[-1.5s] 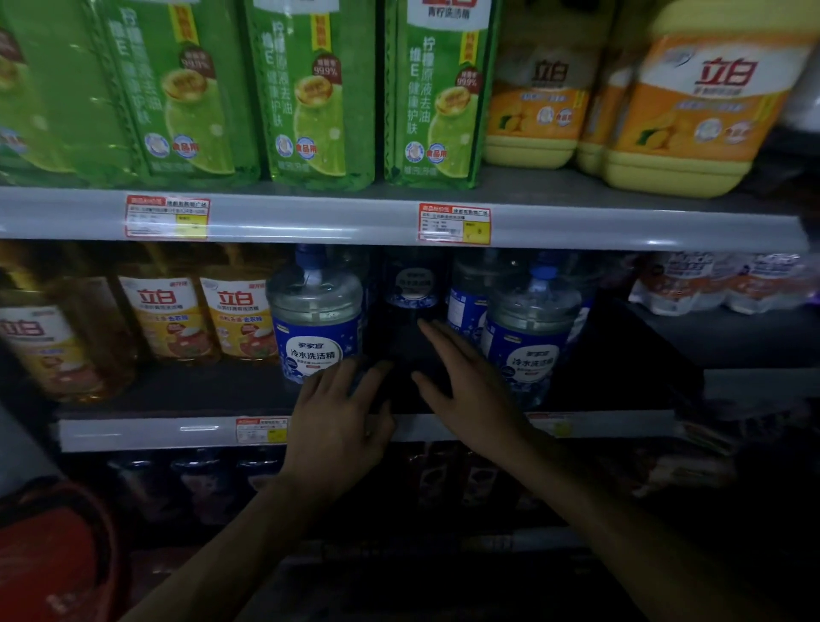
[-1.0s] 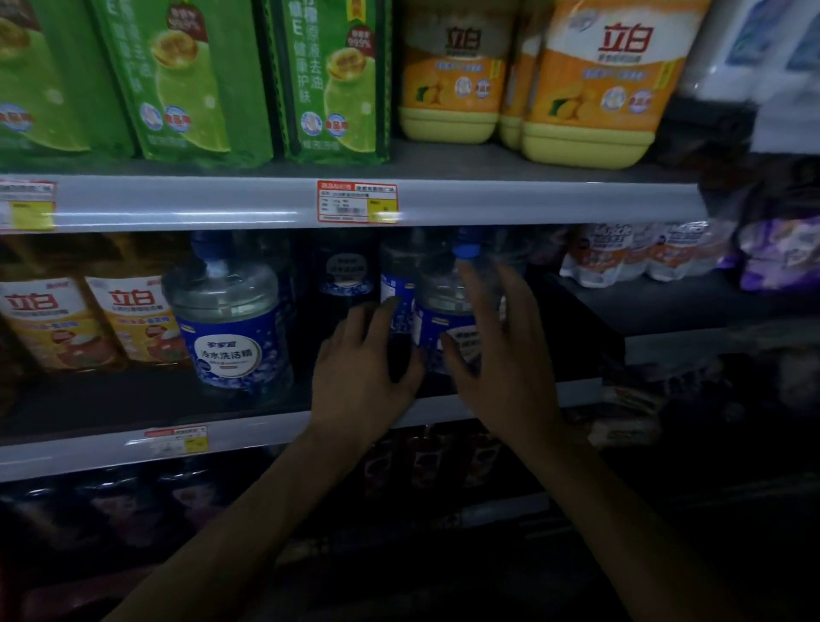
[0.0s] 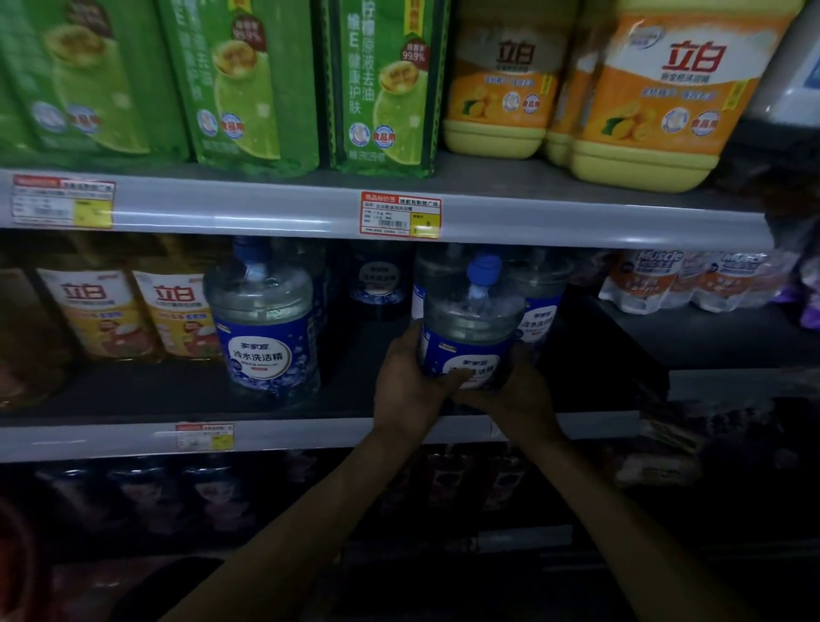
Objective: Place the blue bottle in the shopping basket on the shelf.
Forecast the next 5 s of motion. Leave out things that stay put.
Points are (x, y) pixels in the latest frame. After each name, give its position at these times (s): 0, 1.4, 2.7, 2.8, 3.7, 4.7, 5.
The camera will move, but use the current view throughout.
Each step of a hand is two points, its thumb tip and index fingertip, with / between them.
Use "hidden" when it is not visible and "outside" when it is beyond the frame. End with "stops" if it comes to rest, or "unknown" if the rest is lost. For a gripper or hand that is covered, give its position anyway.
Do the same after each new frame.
clear pump bottle with blue label: (468, 336) (370, 305) (371, 295) stops
clear pump bottle with blue label: (433, 280) (433, 280) (433, 280) (433, 280) (451, 297) (450, 323) (480, 329)
left hand: (473, 372)/(438, 321) (373, 348)/(355, 323) (373, 334)/(359, 319) (375, 342)/(368, 327) (473, 323)/(417, 297) (465, 366)/(424, 316) (483, 382)/(447, 318)
right hand: (445, 395)/(480, 338) (379, 375)/(384, 336) (379, 372)/(389, 326) (382, 371)/(393, 330) (481, 366)/(480, 340) (473, 377)/(488, 334) (450, 401)/(492, 328)

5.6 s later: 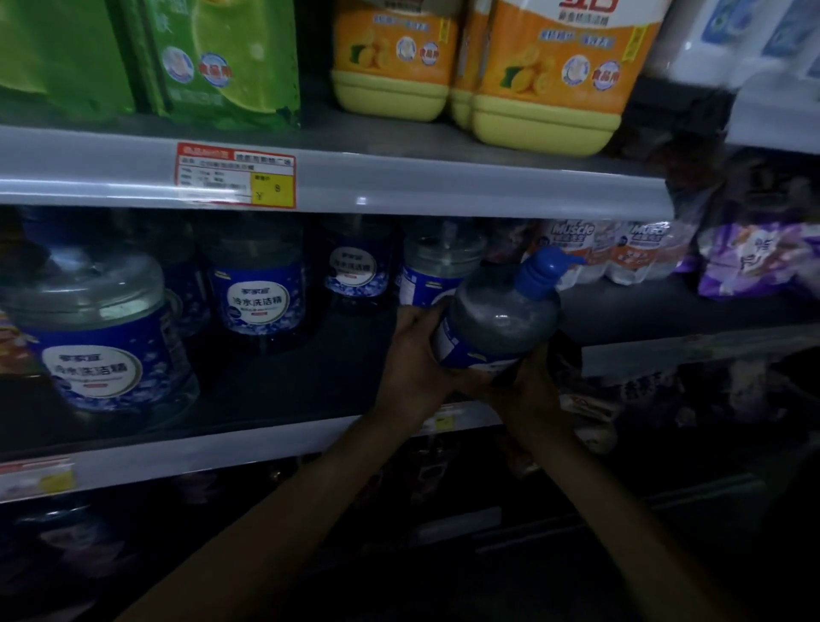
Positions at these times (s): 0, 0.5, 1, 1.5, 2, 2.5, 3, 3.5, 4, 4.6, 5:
clear pump bottle with blue label: (497, 321) (483, 311) stops
left hand: (495, 380)/(459, 302) (475, 361)/(444, 308) (393, 355)/(381, 329) (319, 352)/(313, 319) (300, 360)/(295, 332) (300, 360)/(296, 330) (298, 364)/(296, 334) (301, 362)/(297, 331) (302, 361)/(298, 330) (440, 338)/(417, 295) (475, 341)/(444, 296)
right hand: (454, 383)/(501, 320) (455, 371)/(494, 318) (459, 357)/(464, 347) (336, 370)/(340, 340) (314, 340)/(366, 295) (313, 331)/(358, 289) (316, 329)/(368, 293) (318, 329)/(342, 295) (336, 373)/(331, 320) (494, 330)/(525, 291) (474, 367)/(508, 314)

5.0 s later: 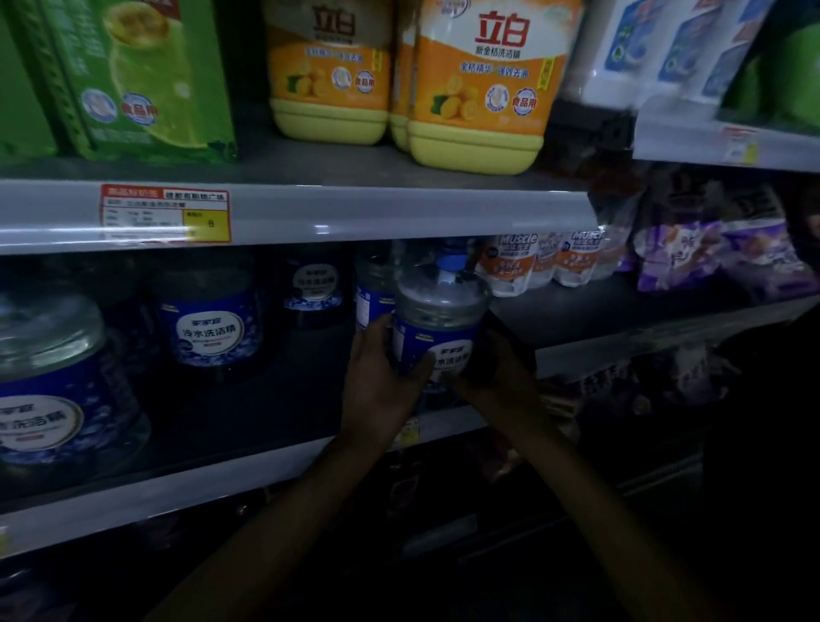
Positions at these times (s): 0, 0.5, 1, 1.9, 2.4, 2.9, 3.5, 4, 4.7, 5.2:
clear pump bottle with blue label: (437, 327) (436, 326) (330, 338) (283, 321) (265, 313) (260, 307) (258, 298) stops
clear pump bottle with blue label: (377, 290) (377, 290) (377, 290) (377, 290) (377, 290) (377, 290) (377, 290) (392, 297) (383, 319) (322, 334)
left hand: (434, 355)/(402, 312) (435, 376)/(411, 323) (336, 387)/(302, 326) (299, 359)/(279, 330) (292, 353)/(286, 328) (303, 346)/(285, 314) (335, 369)/(316, 332) (388, 341)/(377, 305) (391, 333)/(360, 303) (326, 357)/(302, 320)
right hand: (436, 379)/(465, 325) (413, 395)/(450, 327) (316, 395)/(362, 329) (308, 368)/(334, 320) (315, 384)/(335, 328) (313, 383)/(326, 320) (372, 370)/(394, 332) (390, 344)/(406, 301) (377, 369)/(397, 312) (313, 393)/(344, 323)

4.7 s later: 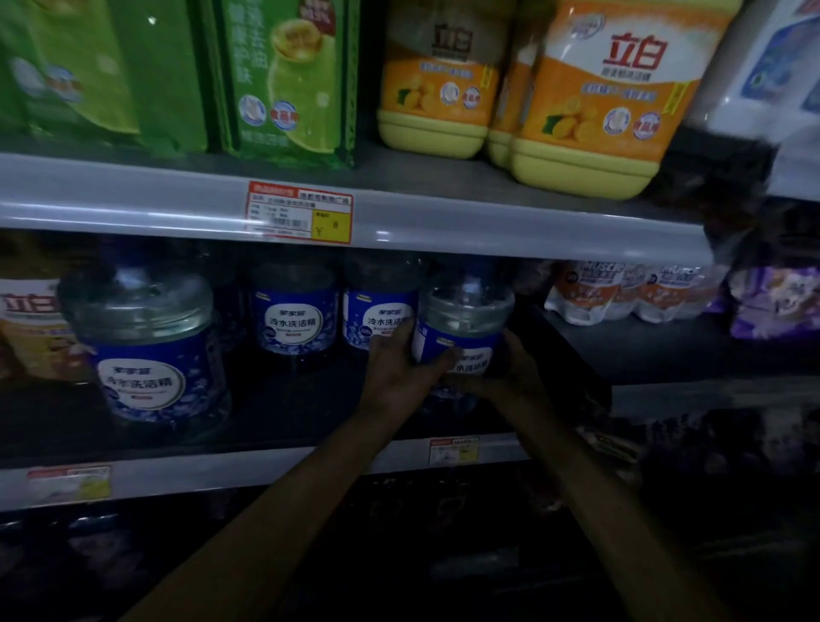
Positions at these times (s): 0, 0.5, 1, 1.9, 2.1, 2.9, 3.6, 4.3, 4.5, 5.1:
clear pump bottle with blue label: (460, 333) (401, 339) (383, 347) (381, 344) (381, 344) (381, 344) (381, 344) (384, 342) stops
left hand: (468, 349)/(436, 314) (403, 364)/(381, 323) (386, 388)/(356, 352) (473, 387)/(463, 345) (470, 386)/(463, 344) (465, 406)/(465, 359) (444, 410)/(449, 364) (383, 381)/(347, 345) (380, 370)/(342, 323) (397, 378)/(371, 322)
right hand: (446, 382)/(471, 328) (385, 397)/(420, 332) (403, 397)/(422, 339) (463, 358)/(461, 354) (462, 349)/(472, 341) (444, 350)/(461, 320) (440, 369)/(461, 329) (389, 400)/(417, 345) (373, 396)/(409, 341) (364, 405)/(408, 339)

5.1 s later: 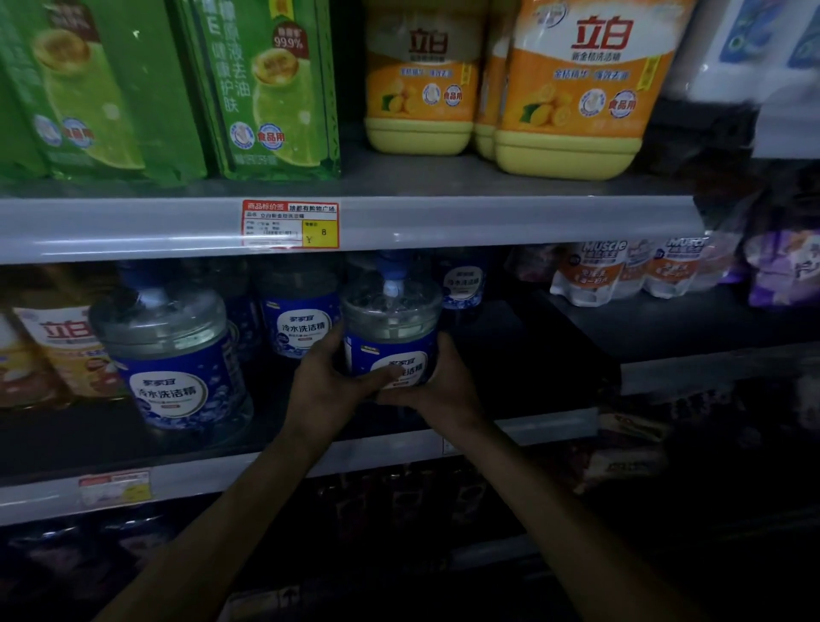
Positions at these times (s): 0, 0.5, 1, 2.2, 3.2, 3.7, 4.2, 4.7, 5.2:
clear pump bottle with blue label: (391, 336) (473, 331) (501, 319) (494, 317) (474, 298) (471, 297) stops
left hand: (400, 371)/(373, 320) (472, 375)/(436, 313) (502, 354)/(470, 305) (486, 367)/(462, 323) (469, 342)/(444, 304) (423, 355)/(399, 316) (404, 350)/(379, 315) (398, 351)/(358, 317) (393, 342)/(351, 316)
right hand: (372, 400)/(412, 334) (443, 386)/(491, 324) (478, 371)/(517, 315) (474, 378)/(506, 326) (463, 347)/(486, 306) (465, 357)/(494, 305) (467, 355)/(496, 304) (451, 345)/(494, 310) (448, 341)/(488, 307)

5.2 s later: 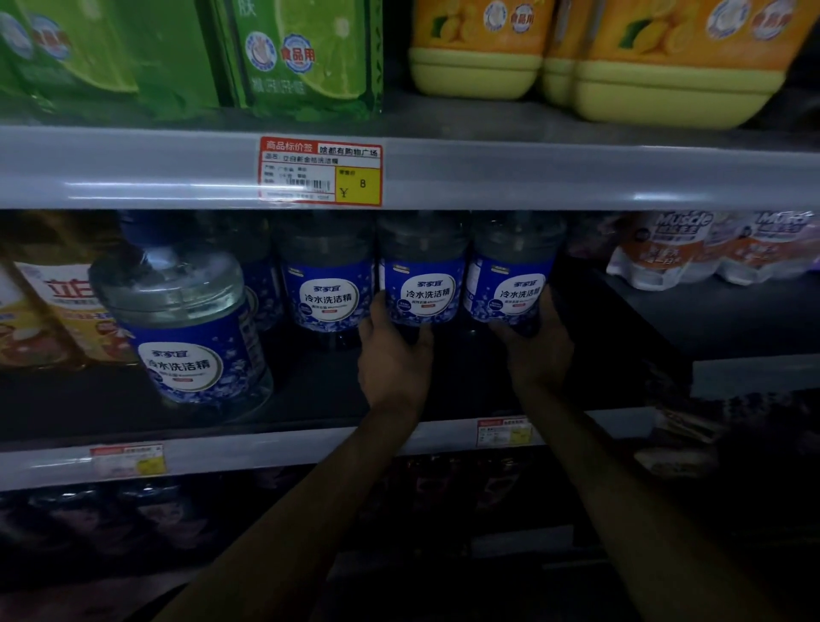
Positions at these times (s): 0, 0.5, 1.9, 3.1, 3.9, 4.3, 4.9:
clear pump bottle with blue label: (183, 333) (183, 333) (183, 333) (183, 333) (180, 327) (192, 330) (145, 326)
left hand: (427, 320)/(380, 288) (432, 326)/(383, 288) (493, 349)/(481, 291) (329, 347)/(304, 298) (177, 375)/(154, 339) (199, 378)/(164, 338) (62, 367)/(47, 334)
right hand: (487, 322)/(535, 286) (497, 320)/(541, 283) (511, 345)/(531, 281) (355, 363)/(356, 282) (172, 400)/(224, 328) (212, 389)/(241, 325) (96, 377)/(112, 330)

